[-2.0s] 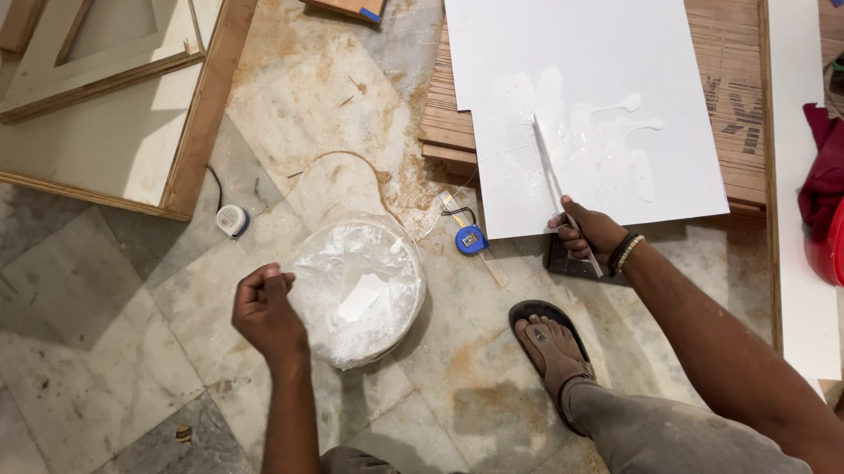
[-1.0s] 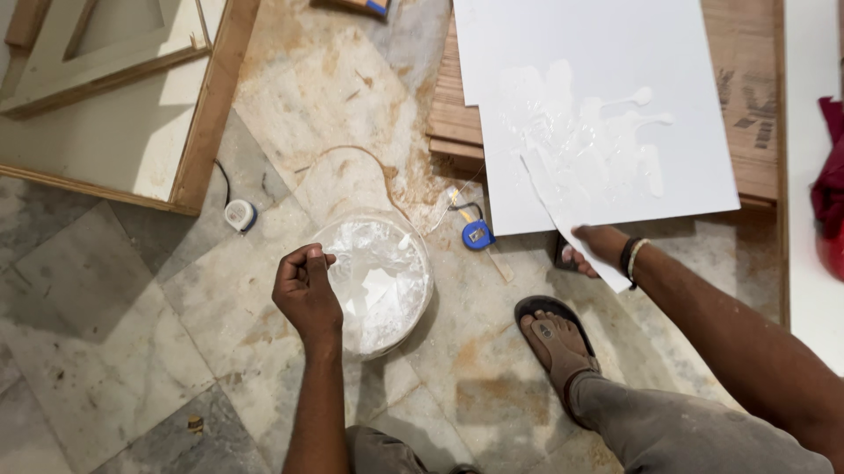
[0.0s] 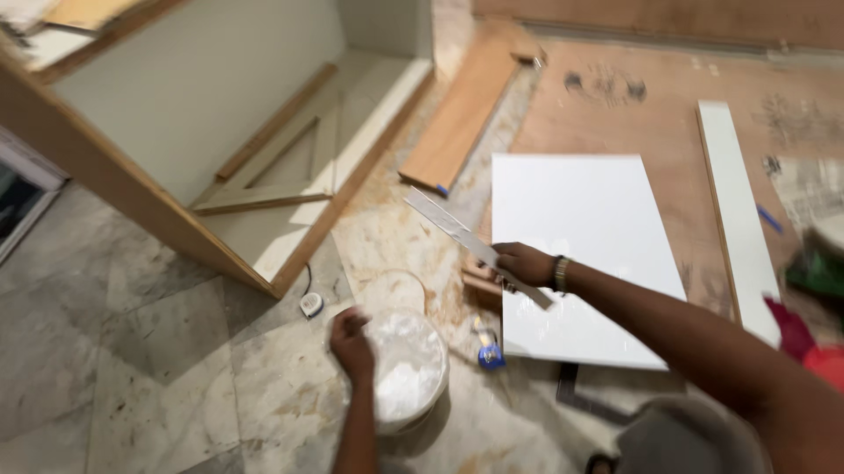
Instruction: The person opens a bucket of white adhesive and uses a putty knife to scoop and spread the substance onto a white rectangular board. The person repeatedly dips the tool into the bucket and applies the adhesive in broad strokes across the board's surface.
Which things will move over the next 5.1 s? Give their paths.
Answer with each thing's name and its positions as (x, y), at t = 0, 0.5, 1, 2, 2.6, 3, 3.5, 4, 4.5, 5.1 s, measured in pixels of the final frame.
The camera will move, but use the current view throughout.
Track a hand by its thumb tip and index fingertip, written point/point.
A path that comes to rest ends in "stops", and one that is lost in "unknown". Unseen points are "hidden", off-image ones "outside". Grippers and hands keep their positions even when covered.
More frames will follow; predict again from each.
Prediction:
flat white strip used as a putty knife: (477, 248) (414, 191) (466, 209) (452, 248) (445, 257) (413, 289) (432, 263) (445, 246) (430, 272) (410, 284)
white plastic-lined adhesive bucket: (402, 371) (402, 371) (385, 372) (389, 282) stops
left hand: (358, 320)/(356, 313) (373, 470)/(333, 432) (444, 443)/(400, 430) (287, 229)/(287, 238) (407, 186)/(390, 180) (364, 202)/(345, 193) (357, 156)/(344, 146) (317, 175)/(311, 178) (309, 267)/(298, 276) (318, 265)/(308, 274)
right hand: (498, 259)/(483, 266) (446, 213)/(435, 215) (475, 225)/(459, 223) (454, 245)/(455, 238) (410, 277)/(414, 281) (420, 282)/(421, 277) (470, 284)/(470, 266) (474, 268)/(466, 267) (457, 271)/(447, 300) (444, 303)/(448, 307)

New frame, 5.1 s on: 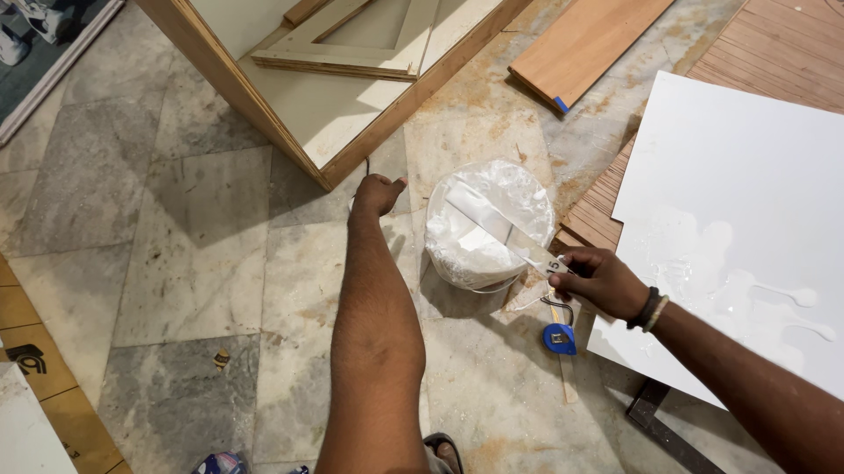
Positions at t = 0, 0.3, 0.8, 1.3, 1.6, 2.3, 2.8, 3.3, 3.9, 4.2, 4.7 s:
flat white strip used as a putty knife: (514, 240) (536, 224) (717, 180) (786, 287) (787, 270) (761, 265) (613, 217) (568, 221) (518, 225) (529, 207) (549, 220)
left hand: (406, 182)/(391, 189) (407, 180)/(392, 187) (432, 137)/(418, 138) (617, 118)/(613, 103) (600, 111)/(591, 95) (468, 116)/(454, 111) (437, 153)/(423, 149) (425, 156)/(413, 155) (409, 155)/(399, 157) (401, 153)/(392, 159) (402, 160)/(383, 171)
right hand: (552, 277)/(552, 281) (582, 250)/(579, 230) (711, 241)/(730, 222) (816, 300)/(800, 294) (805, 286)/(798, 289) (784, 291)/(776, 306) (668, 230)/(654, 219) (507, 197)/(510, 201) (545, 241)/(548, 219) (571, 238)/(570, 215) (575, 236)/(563, 251)

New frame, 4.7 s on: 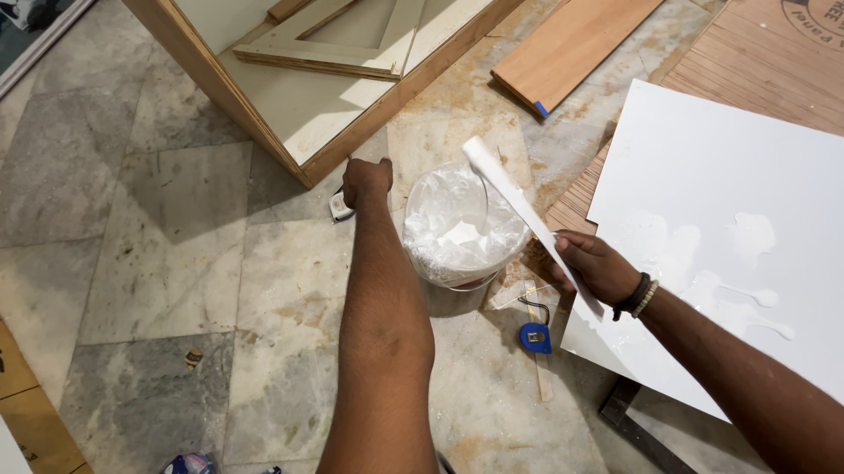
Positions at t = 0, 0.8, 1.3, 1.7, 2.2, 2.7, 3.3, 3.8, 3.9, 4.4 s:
flat white strip used as a putty knife: (534, 224) (506, 233) (516, 240) (502, 239) (530, 240) (534, 217) (578, 179) (748, 226) (720, 253) (720, 252)
left hand: (389, 162)/(370, 173) (389, 159)/(370, 171) (388, 158)/(371, 170) (393, 157)/(371, 167) (396, 158)/(377, 169) (398, 157)/(377, 168) (400, 153)/(377, 165) (476, 103)/(459, 109) (496, 104)/(478, 108) (545, 145)/(526, 132)
right hand: (560, 241)/(548, 255) (540, 252)/(531, 257) (546, 255)/(552, 247) (538, 253)/(529, 257) (543, 242)/(525, 273) (547, 240)/(549, 226) (604, 200)/(578, 215) (768, 244)/(774, 262) (744, 269)/(759, 289) (733, 253)/(712, 284)

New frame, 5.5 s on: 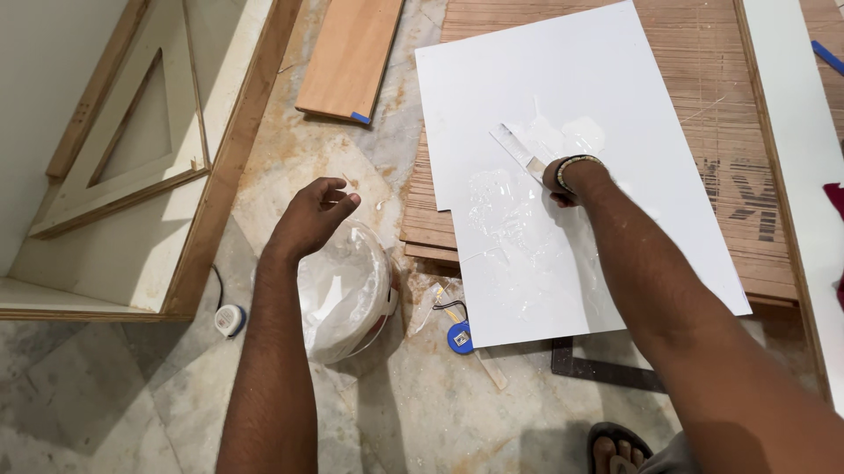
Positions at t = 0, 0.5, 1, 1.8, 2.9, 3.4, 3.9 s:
flat white strip used as a putty knife: (530, 162) (545, 185) (358, 265) (334, 296) (395, 277) (384, 291) (361, 298)
left hand: (357, 198)/(342, 186) (272, 215)/(261, 211) (200, 292)/(198, 297) (246, 274)/(263, 296) (246, 270)/(255, 289) stops
right hand: (556, 185)/(554, 197) (553, 185)/(562, 201) (399, 257)/(403, 255) (338, 294)/(341, 293) (417, 280)/(413, 288) (395, 287)/(405, 326) (397, 304)/(391, 286)

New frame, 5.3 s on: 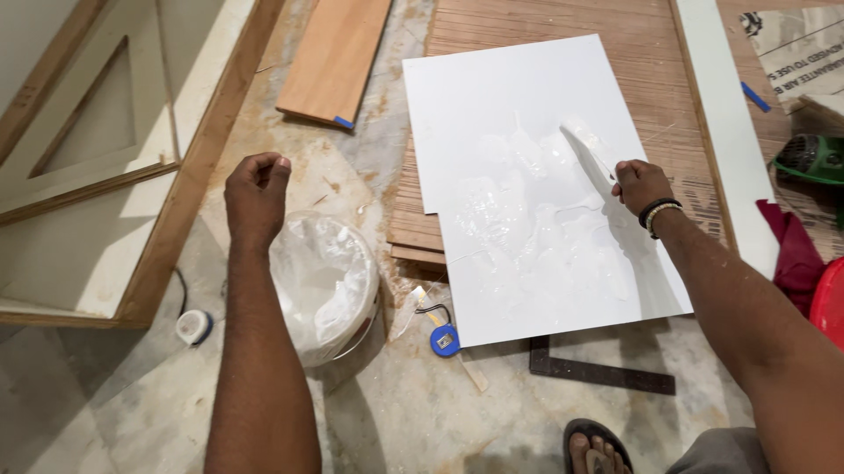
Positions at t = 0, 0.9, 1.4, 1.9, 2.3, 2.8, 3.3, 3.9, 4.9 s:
flat white strip used as a putty knife: (596, 159) (617, 183) (621, 188) (623, 206) (643, 219) (528, 151) (348, 274) (328, 280) (378, 250)
left hand: (283, 159)/(278, 159) (360, 159)/(351, 152) (358, 159)/(346, 151) (354, 159)/(342, 151) (342, 158)/(327, 151) (218, 208)/(212, 218) (189, 265)/(185, 276) (186, 269)/(187, 280) (184, 258)/(184, 270)
right hand: (620, 160)/(613, 178) (640, 189)/(634, 225) (644, 194)/(648, 231) (652, 220)/(659, 242) (673, 221)/(688, 244) (576, 152)/(584, 183) (356, 262)/(354, 260) (335, 275)/(335, 266) (405, 261)/(404, 272)

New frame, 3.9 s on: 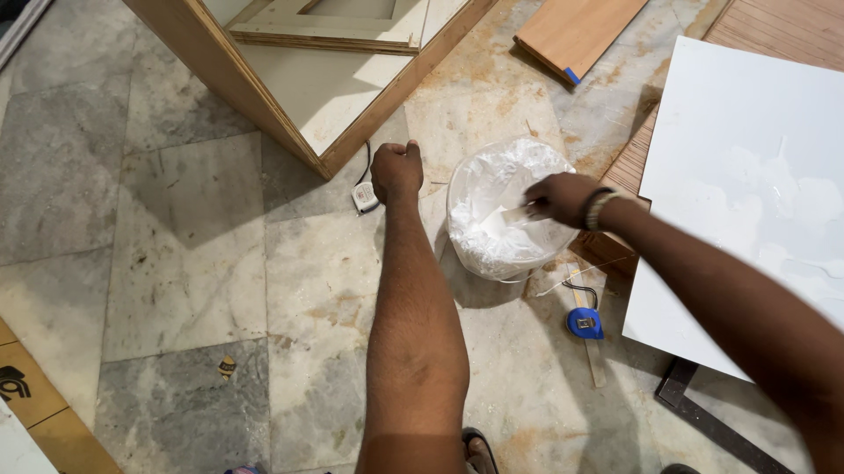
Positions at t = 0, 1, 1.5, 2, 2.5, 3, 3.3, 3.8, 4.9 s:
flat white strip used as a putty knife: (520, 212) (595, 206) (557, 239) (553, 243) (550, 221) (551, 224) (547, 233) (666, 185) (703, 187)
left hand: (414, 143)/(406, 153) (418, 133)/(408, 144) (424, 135)/(411, 142) (426, 135)/(412, 141) (426, 132)/(413, 139) (429, 131)/(415, 139) (429, 130)/(415, 138) (444, 111)/(432, 122) (568, 95)/(552, 92)
right hand: (532, 211)/(530, 204) (621, 228)/(605, 239) (593, 246)/(577, 287) (577, 261)/(564, 260) (588, 250)/(595, 220) (591, 243)/(583, 235) (576, 250)/(561, 268) (676, 197)/(652, 223) (713, 213)/(709, 199)

